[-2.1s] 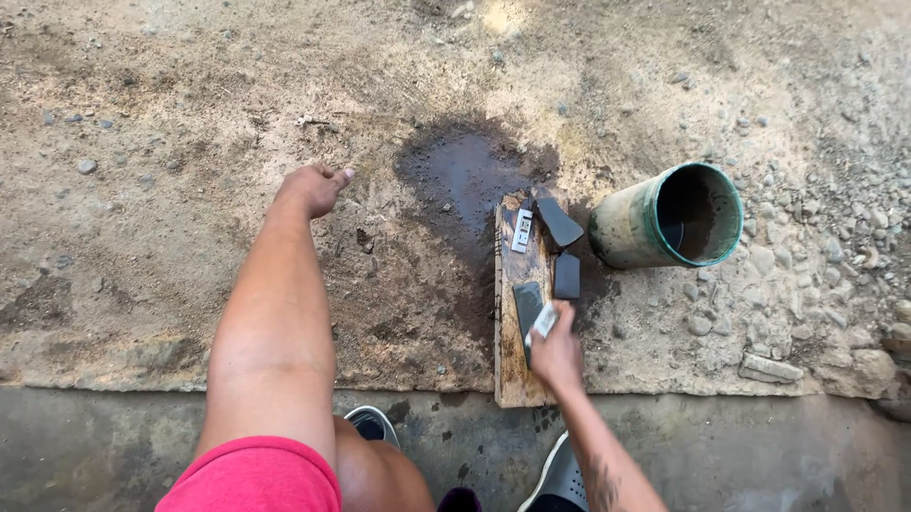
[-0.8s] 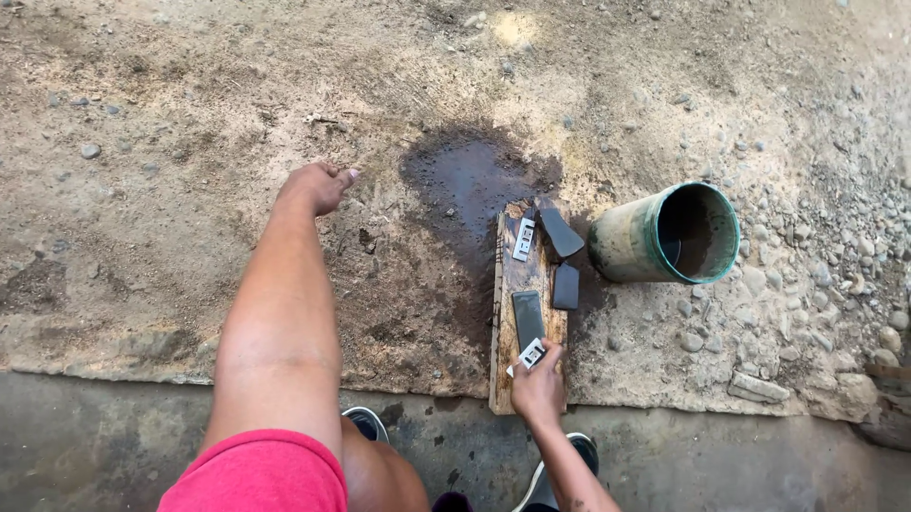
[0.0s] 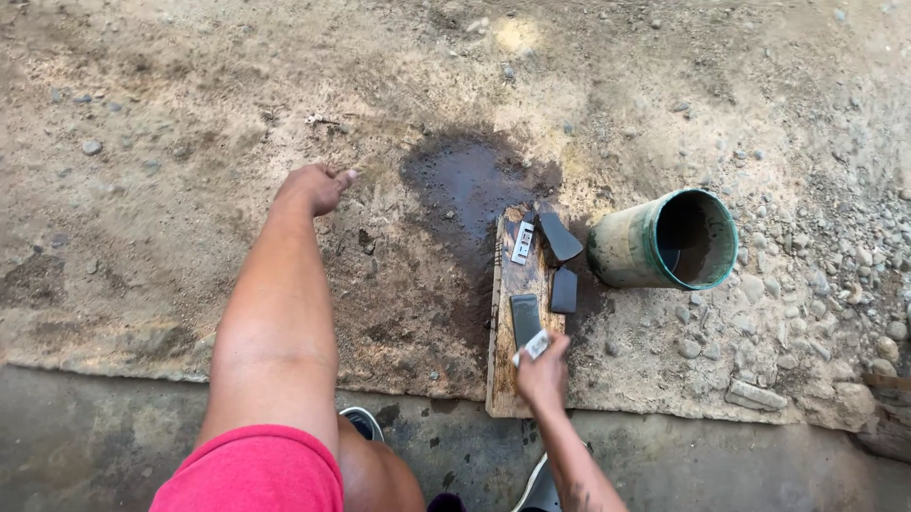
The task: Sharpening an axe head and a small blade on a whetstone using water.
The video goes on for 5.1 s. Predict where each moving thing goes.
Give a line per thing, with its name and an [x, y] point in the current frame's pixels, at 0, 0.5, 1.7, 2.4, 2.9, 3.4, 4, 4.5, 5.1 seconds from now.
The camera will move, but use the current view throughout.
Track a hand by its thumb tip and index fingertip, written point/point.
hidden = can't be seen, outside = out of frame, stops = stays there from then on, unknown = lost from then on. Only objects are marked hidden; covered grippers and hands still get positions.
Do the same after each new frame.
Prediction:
small slotted silver clipper blade: [532, 347] [546, 312] [541, 303] [541, 321] [538, 297] [534, 336] [535, 298] [530, 307] [529, 331]
left hand: [351, 176]/[339, 192] [358, 179]/[343, 189] [359, 178]/[346, 189] [353, 181]/[331, 188] [349, 177]/[331, 187] [344, 176]/[321, 180] [351, 173]/[327, 175] [352, 168]/[332, 173] [348, 161]/[330, 166]
right hand: [526, 351]/[550, 334] [537, 322]/[562, 306] [533, 308]/[556, 297] [536, 326]/[560, 308] [533, 305]/[556, 290] [527, 342]/[552, 325] [527, 312]/[551, 293] [523, 317]/[545, 300] [521, 340]/[546, 320]

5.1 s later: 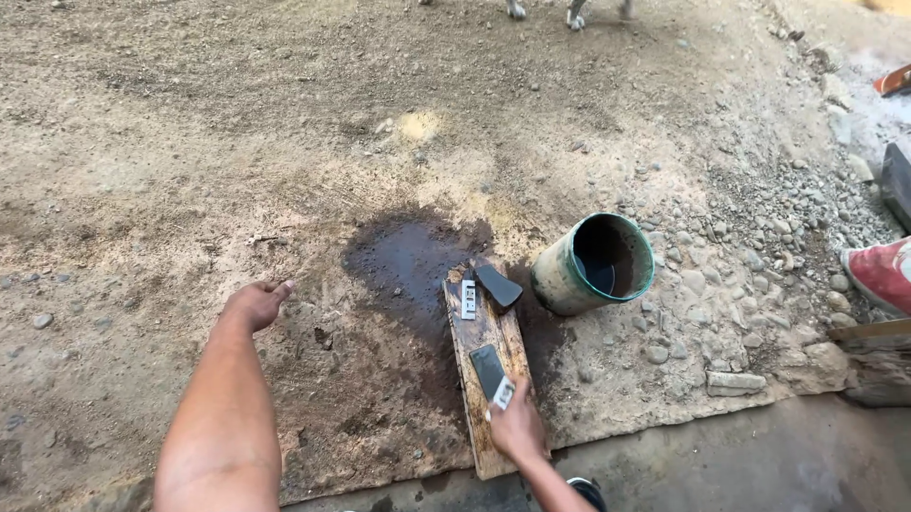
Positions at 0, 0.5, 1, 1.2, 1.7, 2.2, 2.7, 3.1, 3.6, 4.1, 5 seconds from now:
small slotted silver clipper blade: [503, 394] [496, 357] [495, 364] [494, 389] [492, 355] [492, 365] [503, 397] [506, 388] [492, 368] [485, 356] [493, 401]
right hand: [497, 405]/[516, 379] [491, 362]/[510, 342] [491, 372]/[507, 349] [492, 397]/[510, 374] [484, 375]/[502, 352] [488, 375]/[506, 354] [498, 401]/[516, 379] [498, 396]/[519, 370] [489, 376]/[506, 352] [481, 366]/[499, 343] [491, 404]/[506, 376]

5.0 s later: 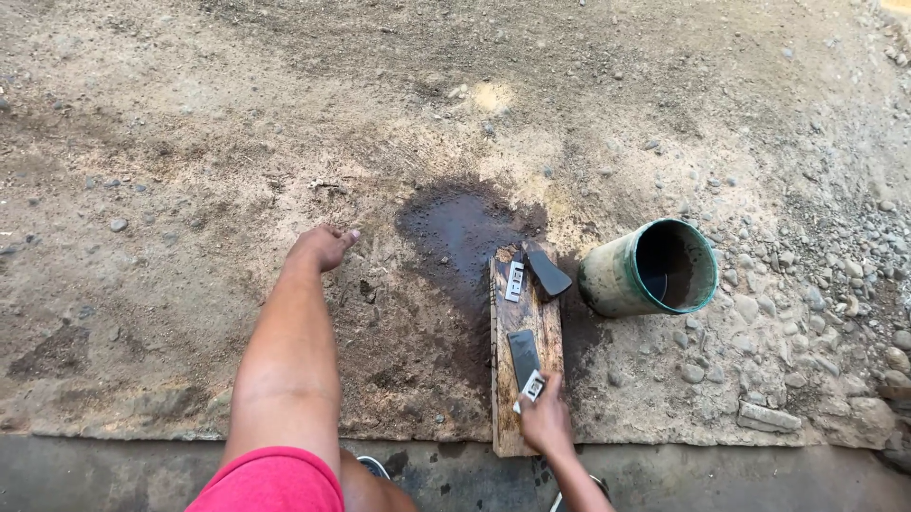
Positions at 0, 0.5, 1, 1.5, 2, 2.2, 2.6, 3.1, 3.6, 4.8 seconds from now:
small slotted silver clipper blade: [530, 388] [532, 375] [538, 340] [536, 370] [541, 393] [539, 343] [536, 341] [544, 364] [542, 389] [530, 376]
right hand: [527, 391]/[547, 366] [529, 380]/[547, 358] [533, 351]/[552, 333] [532, 377]/[551, 360] [534, 400]/[558, 382] [532, 358]/[553, 344] [530, 353]/[552, 338] [537, 373]/[560, 357] [536, 395]/[560, 376] [523, 382]/[545, 365]

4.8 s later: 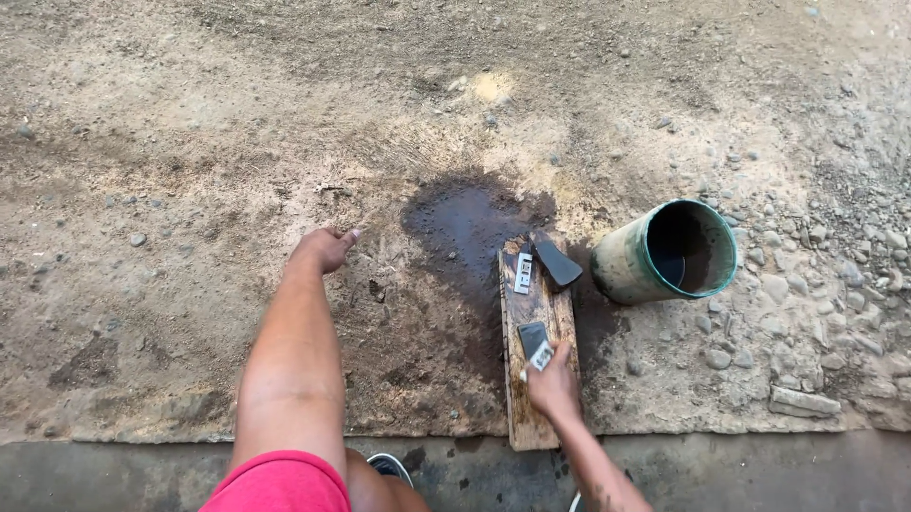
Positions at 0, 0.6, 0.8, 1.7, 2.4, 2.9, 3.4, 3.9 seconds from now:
small slotted silver clipper blade: [539, 358] [553, 321] [543, 350] [546, 368] [541, 361] [539, 352] [533, 325] [528, 313]
right hand: [533, 365]/[554, 347] [546, 326]/[562, 315] [556, 354]/[561, 349] [541, 375]/[552, 382] [539, 367]/[546, 374] [533, 354]/[546, 359] [536, 333]/[542, 338] [534, 328]/[538, 329]

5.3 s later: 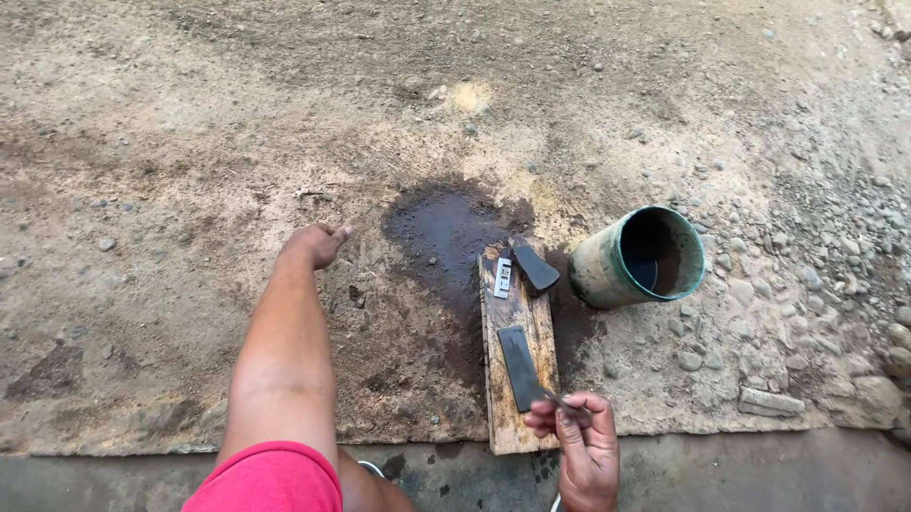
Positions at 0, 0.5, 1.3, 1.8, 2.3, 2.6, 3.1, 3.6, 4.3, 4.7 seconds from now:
small slotted silver clipper blade: [564, 407] [565, 399] [558, 406] [541, 408] [541, 393] [540, 389] [538, 384] [543, 380] [550, 375] [552, 382]
left hand: [346, 236]/[336, 247] [334, 236]/[319, 246] [336, 237]/[321, 246] [336, 235]/[321, 242] [338, 235]/[322, 245] [338, 237]/[325, 246] [337, 236]/[323, 247] [330, 246]/[313, 254] [363, 251]/[349, 261] [357, 251]/[345, 259]
right hand: [563, 412]/[566, 400] [573, 410]/[569, 398] [571, 417]/[557, 370] [553, 404]/[545, 374] [555, 394]/[546, 373] [543, 390]/[543, 375] [532, 393]/[560, 356] [656, 261]/[654, 242] [549, 384]/[564, 349] [547, 386]/[573, 359]

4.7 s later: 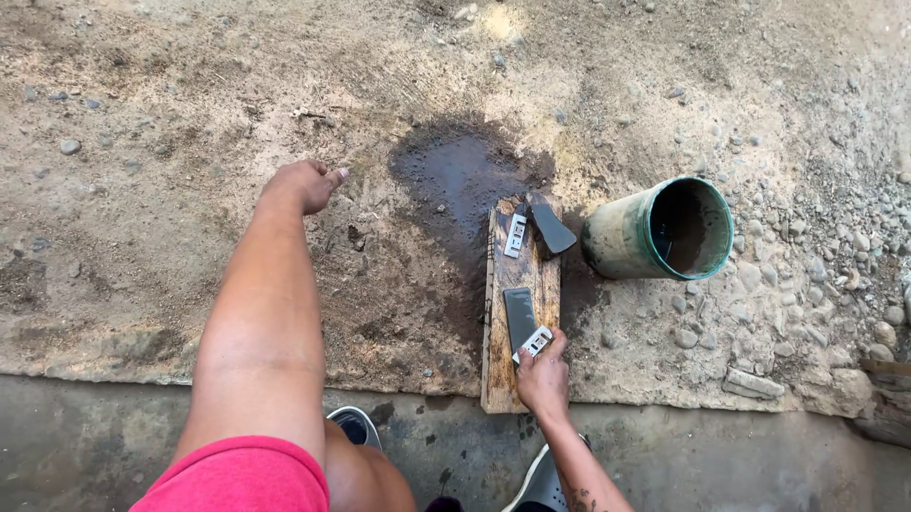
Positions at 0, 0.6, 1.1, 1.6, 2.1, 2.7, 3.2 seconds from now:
small slotted silver clipper blade: [534, 343] [538, 296] [541, 339] [536, 343] [538, 307] [536, 340] [546, 292]
left hand: [341, 176]/[326, 183] [356, 177]/[335, 185] [358, 177]/[344, 192] [362, 181]/[346, 199] [368, 178]/[347, 194] [362, 179]/[346, 196] [368, 174]/[351, 193]
right hand: [528, 346]/[558, 323] [532, 314]/[559, 289] [530, 337]/[559, 317] [528, 339]/[558, 319] [530, 321]/[554, 303] [532, 340]/[554, 317] [539, 303]/[563, 286]

